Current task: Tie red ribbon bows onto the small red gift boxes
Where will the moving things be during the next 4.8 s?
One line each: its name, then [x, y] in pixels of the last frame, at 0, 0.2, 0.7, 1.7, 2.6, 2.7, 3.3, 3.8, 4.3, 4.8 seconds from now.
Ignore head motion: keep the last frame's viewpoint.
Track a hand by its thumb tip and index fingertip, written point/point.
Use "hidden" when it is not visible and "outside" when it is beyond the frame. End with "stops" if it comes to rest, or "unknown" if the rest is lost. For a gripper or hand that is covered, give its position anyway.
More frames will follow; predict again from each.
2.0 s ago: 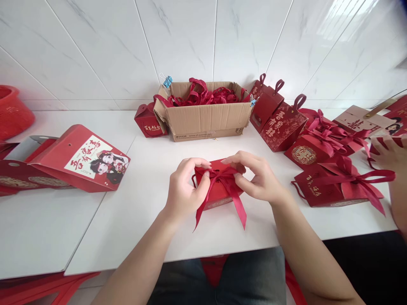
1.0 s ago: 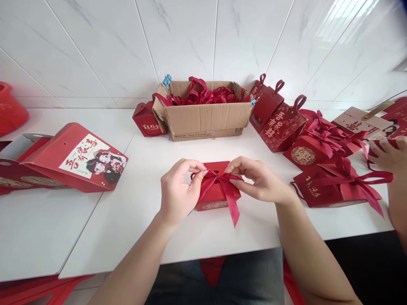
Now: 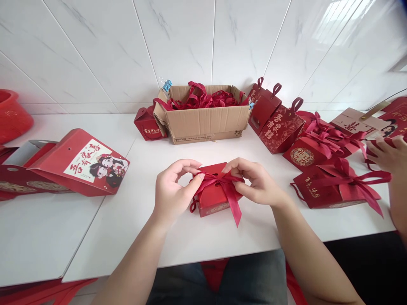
left hand: [202, 175]/[200, 167] [201, 174]/[199, 168] [199, 172]/[198, 168] [201, 173]/[198, 168] [201, 172]/[197, 169] [202, 171]/[197, 167] [216, 200]/[229, 200] [213, 198]/[219, 202] [221, 198]/[210, 195] [211, 193]/[209, 199]
right hand: [238, 184]/[226, 178] [239, 186]/[223, 180] [240, 187]/[223, 180] [239, 191]/[210, 183] [238, 192]/[211, 188] [239, 188]/[214, 180] [233, 170]/[224, 162] [236, 164]/[226, 161] [237, 170]/[231, 166] [229, 174]/[223, 166]

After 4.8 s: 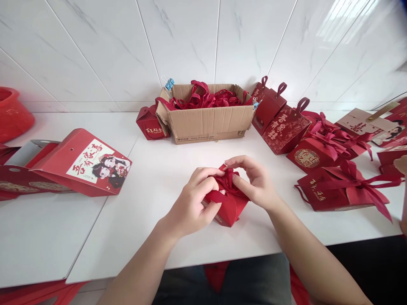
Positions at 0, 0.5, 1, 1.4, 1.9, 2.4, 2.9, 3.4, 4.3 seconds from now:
small red gift box with ribbon bow: [228, 197] [229, 195] [230, 196] [230, 195] [227, 194] [226, 189] [226, 189] [225, 192] [221, 185]
left hand: [216, 196]/[215, 202] [218, 194]/[214, 204] [220, 195]/[216, 204] [219, 195]/[217, 201] [220, 190]/[226, 173] [219, 186]/[223, 169] [218, 187]/[221, 175] [213, 195]/[206, 210] [187, 152]/[179, 178]
right hand: [234, 176]/[228, 168] [242, 174]/[237, 173] [244, 178]/[233, 174] [244, 181]/[242, 178] [240, 176]/[233, 177] [238, 173]/[236, 174] [247, 180]/[240, 176] [252, 190]/[251, 185] [235, 166]/[230, 163]

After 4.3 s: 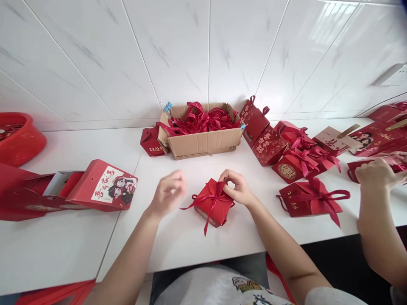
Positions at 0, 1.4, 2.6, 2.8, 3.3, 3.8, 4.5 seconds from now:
small red gift box with ribbon bow: [214, 202] [205, 196] [211, 199] [214, 198] [273, 177] [279, 170] [282, 172]
left hand: [187, 189]/[181, 202] [197, 186]/[191, 192] [202, 199]/[198, 203] [204, 202]/[197, 207] [206, 197]/[198, 204] [206, 196]/[198, 203] [112, 195]/[91, 203]
right hand: [225, 185]/[221, 184] [227, 192]/[232, 199] [211, 222]/[235, 186] [215, 218]/[239, 184] [255, 189]/[292, 184] [258, 183]/[261, 173] [253, 188]/[253, 183]

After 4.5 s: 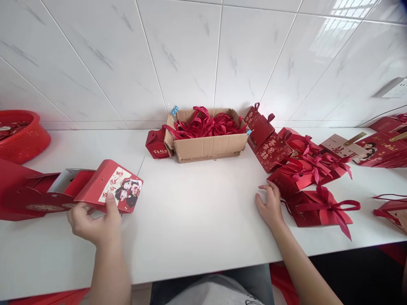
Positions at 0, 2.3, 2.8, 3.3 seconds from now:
red box with cartoon wedding couple: [113, 188] [226, 186] stops
bunch of open red gift boxes: [45, 192] [91, 181] [151, 167] [160, 165]
left hand: [117, 197]/[95, 204] [43, 181]/[45, 177] [120, 158]/[126, 153] unknown
right hand: [258, 195]/[259, 189] [232, 182]/[229, 180] stops

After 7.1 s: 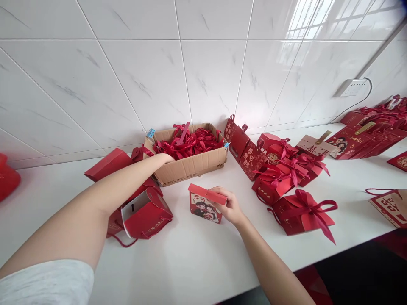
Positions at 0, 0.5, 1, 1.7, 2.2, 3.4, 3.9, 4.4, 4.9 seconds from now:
dark red handle strap: hidden hidden hidden hidden hidden [181, 130] [232, 143] [241, 165] [244, 169]
right hand: [212, 200]/[208, 198] [211, 201]/[208, 198] [211, 201]/[208, 198] [212, 205]/[211, 204] [206, 208]/[210, 190] [177, 130]/[179, 130] [217, 158]/[226, 158] [220, 160]/[224, 159] [231, 174]/[220, 166]

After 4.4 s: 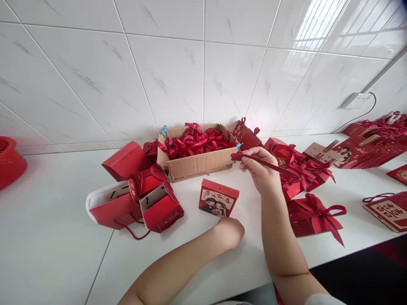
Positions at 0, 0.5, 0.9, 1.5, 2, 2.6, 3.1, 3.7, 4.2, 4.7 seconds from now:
red box with cartoon wedding couple: [218, 199] [220, 200] [218, 199] [220, 198] [216, 190] [217, 202] [222, 204] stops
dark red handle strap: [265, 164] [266, 167] [246, 182] [247, 181] [263, 168] [251, 164] [248, 161] stops
left hand: [230, 246]/[237, 245] [206, 193]/[217, 188] [205, 187]/[217, 186] [217, 185]/[222, 186] [215, 171]/[212, 172] [221, 175]/[216, 178] [222, 172]/[220, 177] [220, 171]/[217, 178] [220, 170]/[216, 179] [221, 170]/[214, 180]
right hand: [243, 157]/[247, 157] [252, 171]/[242, 164] [227, 190]/[226, 191] [227, 185]/[229, 184] [242, 163]/[242, 153] [230, 169]/[230, 159] [228, 169]/[226, 169] stops

